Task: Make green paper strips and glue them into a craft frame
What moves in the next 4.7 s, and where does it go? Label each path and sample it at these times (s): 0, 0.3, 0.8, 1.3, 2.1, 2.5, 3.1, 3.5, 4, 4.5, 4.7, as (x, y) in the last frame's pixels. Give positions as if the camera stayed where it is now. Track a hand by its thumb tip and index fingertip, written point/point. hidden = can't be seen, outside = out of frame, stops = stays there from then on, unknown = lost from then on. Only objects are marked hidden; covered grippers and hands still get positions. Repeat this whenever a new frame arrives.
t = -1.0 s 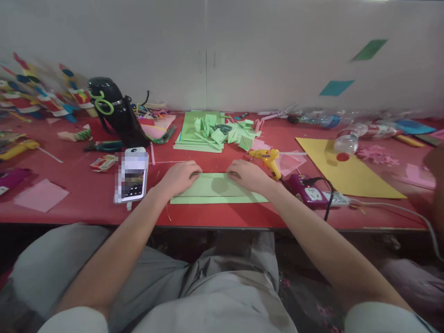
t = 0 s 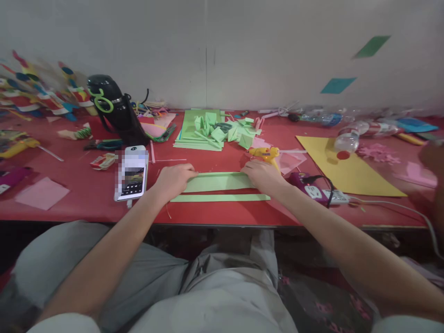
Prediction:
left hand: (185, 177)/(199, 176) (189, 180)/(198, 177) (212, 190)/(207, 175) (214, 192)/(208, 175) unknown
right hand: (250, 174)/(243, 175) (250, 177)/(245, 178) (241, 181)/(238, 171) (219, 187)/(213, 174) (243, 182)/(238, 170) (241, 175)/(238, 178) (238, 172)/(236, 171) (241, 172)/(238, 176) (239, 180)/(236, 182) (221, 188)/(216, 175) (223, 188)/(217, 175)

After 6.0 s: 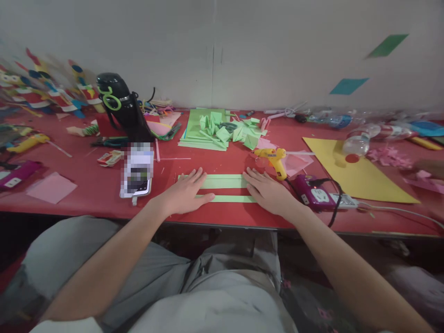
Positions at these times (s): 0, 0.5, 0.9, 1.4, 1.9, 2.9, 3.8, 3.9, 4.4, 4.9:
left hand: (213, 194)/(208, 174) (191, 177)/(197, 183) (196, 175)/(198, 178) (194, 174)/(197, 177) (194, 182)/(195, 186) (210, 191)/(207, 185) (213, 199)/(208, 181) (214, 199)/(208, 180) (208, 190)/(208, 178) (192, 176)/(198, 182)
right hand: (250, 185)/(242, 174) (246, 176)/(243, 180) (243, 175)/(241, 176) (243, 173)/(241, 175) (252, 181)/(242, 183) (242, 173)/(238, 177) (239, 180)/(236, 176) (241, 181)/(237, 174) (248, 183)/(243, 181) (252, 175)/(246, 177)

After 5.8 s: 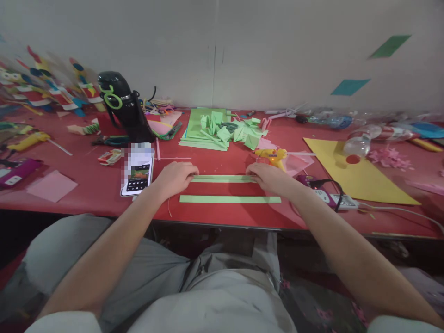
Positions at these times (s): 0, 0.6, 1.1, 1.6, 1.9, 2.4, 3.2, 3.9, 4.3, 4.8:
yellow hot glue gun: (276, 156) (276, 156) (275, 156) (247, 166) (220, 171) (219, 170) (241, 168) (256, 167) (236, 170) (240, 170)
right hand: (255, 177)/(248, 178) (263, 174)/(259, 174) (271, 168)/(278, 164) (242, 179)/(241, 175) (217, 184)/(222, 183) (217, 185)/(223, 183) (239, 183)/(248, 181) (254, 181)/(261, 178) (234, 183)/(233, 181) (239, 183)/(245, 184)

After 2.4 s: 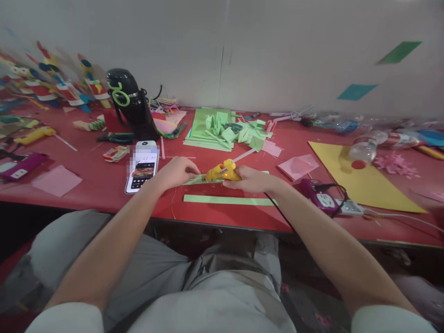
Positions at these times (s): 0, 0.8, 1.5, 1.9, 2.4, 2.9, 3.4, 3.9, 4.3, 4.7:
yellow hot glue gun: (225, 171) (247, 170) (262, 170) (241, 172) (246, 171) (263, 170) (273, 171) (288, 163) (301, 157) (278, 158)
right hand: (222, 186)/(227, 184) (245, 185)/(253, 183) (260, 183)/(266, 181) (239, 184)/(238, 182) (244, 185)/(250, 186) (264, 184)/(266, 182) (269, 184)/(273, 184) unknown

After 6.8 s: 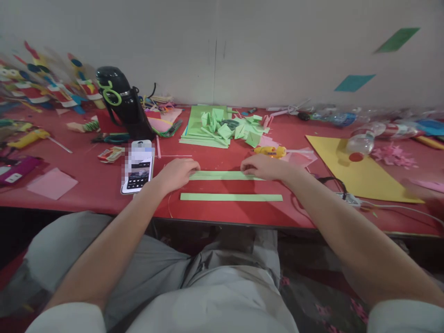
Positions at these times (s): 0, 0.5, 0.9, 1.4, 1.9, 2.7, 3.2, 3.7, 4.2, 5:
left hand: (192, 170)/(199, 172) (191, 174)/(196, 178) (192, 183)/(202, 177) (216, 190)/(211, 178) (220, 191)/(219, 177) (219, 193)/(212, 177) (213, 194)/(208, 179) (201, 192)/(197, 180) stops
right hand: (247, 172)/(244, 175) (255, 174)/(250, 179) (256, 181)/(249, 185) (226, 189)/(222, 182) (228, 188)/(225, 180) (247, 191)/(241, 179) (250, 190)/(248, 177) (256, 190)/(251, 178) stops

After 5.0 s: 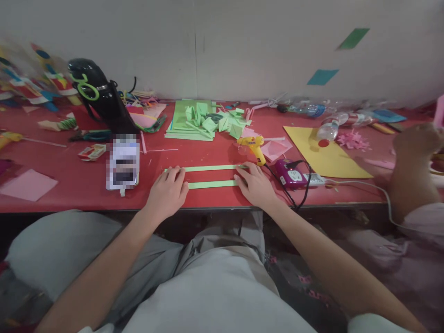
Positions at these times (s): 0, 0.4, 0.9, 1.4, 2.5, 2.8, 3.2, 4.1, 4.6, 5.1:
left hand: (185, 182)/(185, 170) (184, 182)/(184, 169) (184, 182)/(187, 170) (184, 182)/(187, 170) (184, 182)/(186, 170) (187, 181)/(190, 169) (192, 184)/(190, 170) (195, 188)/(195, 188) (186, 180)/(185, 180) (177, 168)/(181, 169)

